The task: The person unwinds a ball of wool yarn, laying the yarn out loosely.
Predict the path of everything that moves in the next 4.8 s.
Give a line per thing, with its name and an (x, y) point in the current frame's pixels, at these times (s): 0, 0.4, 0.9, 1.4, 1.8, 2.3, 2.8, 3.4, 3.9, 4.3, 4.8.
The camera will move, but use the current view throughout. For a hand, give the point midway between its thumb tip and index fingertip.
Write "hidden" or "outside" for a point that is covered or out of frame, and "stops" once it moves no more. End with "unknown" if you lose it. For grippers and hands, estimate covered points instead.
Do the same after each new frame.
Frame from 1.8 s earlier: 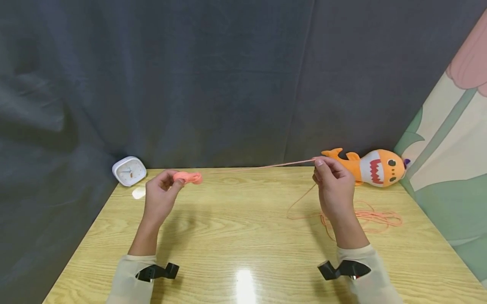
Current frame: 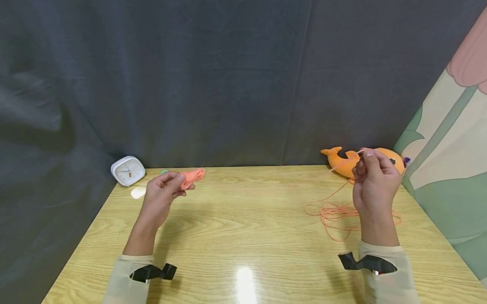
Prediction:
ball of orange wool yarn: (192, 177) (194, 181) (188, 183) (185, 180) (185, 181) (185, 182) (199, 183) (205, 185) stops
left hand: (191, 177) (196, 179) (195, 180) (195, 178) (195, 180) (196, 182) (212, 182) (217, 184) stops
right hand: (369, 149) (376, 150) (383, 152) (408, 154) (423, 159) (408, 171) (386, 165) (279, 176) (232, 200) (241, 206) (270, 187)

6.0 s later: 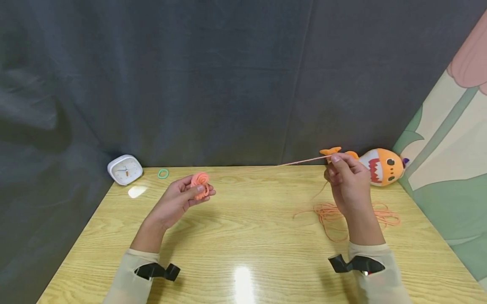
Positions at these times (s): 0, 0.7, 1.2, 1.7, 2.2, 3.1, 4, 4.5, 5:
right hand: (336, 158) (362, 152) (387, 150) (417, 152) (425, 162) (390, 163) (274, 175) (237, 190) (236, 195)

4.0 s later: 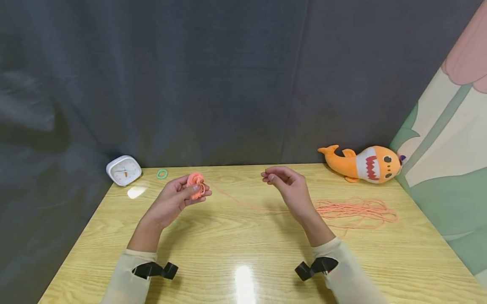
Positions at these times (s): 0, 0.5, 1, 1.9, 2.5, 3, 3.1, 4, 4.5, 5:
right hand: (272, 174) (236, 189) (235, 194) (275, 177) (302, 166) (320, 159) (322, 158) (358, 151) (372, 156) (396, 159)

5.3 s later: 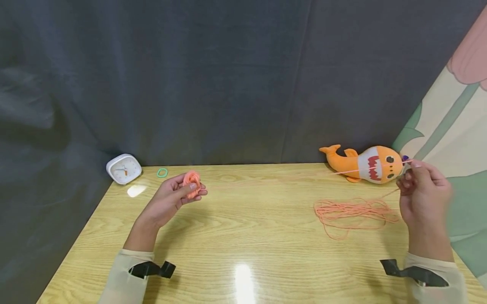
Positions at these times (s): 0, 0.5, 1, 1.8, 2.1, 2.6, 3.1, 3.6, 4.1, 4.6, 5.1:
ball of orange wool yarn: (192, 183) (190, 183) (185, 181) (182, 180) (183, 180) (185, 180) (187, 182) stops
left hand: (204, 181) (203, 181) (198, 179) (194, 179) (196, 179) (198, 180) (200, 182) stops
right hand: (415, 161) (433, 164) (452, 167) (431, 167) (411, 167) (349, 162) (288, 169) (247, 183) (222, 202) (229, 205) (252, 185)

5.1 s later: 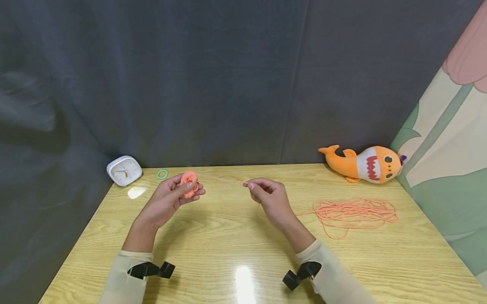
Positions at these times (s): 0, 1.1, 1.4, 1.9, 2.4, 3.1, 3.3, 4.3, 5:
ball of orange wool yarn: (189, 183) (189, 184) (189, 184) (191, 184) (189, 185) (187, 184) (187, 183) (181, 181) (179, 181)
left hand: (202, 181) (201, 182) (201, 182) (202, 182) (201, 183) (198, 182) (196, 181) (191, 179) (190, 179)
right hand: (252, 185) (300, 170) (313, 167) (337, 160) (363, 155) (401, 154) (407, 154) (444, 160) (419, 171)

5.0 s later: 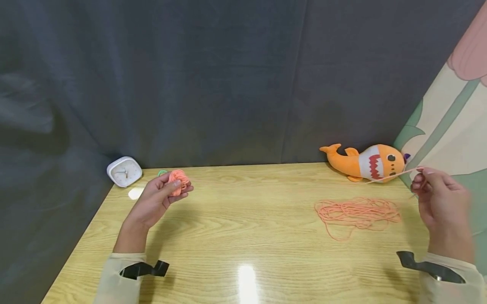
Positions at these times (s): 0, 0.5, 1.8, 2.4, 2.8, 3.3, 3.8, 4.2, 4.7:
right hand: (424, 169) (382, 163) (235, 184) (221, 198) (231, 196) (252, 189) (280, 179) (295, 176) (315, 173)

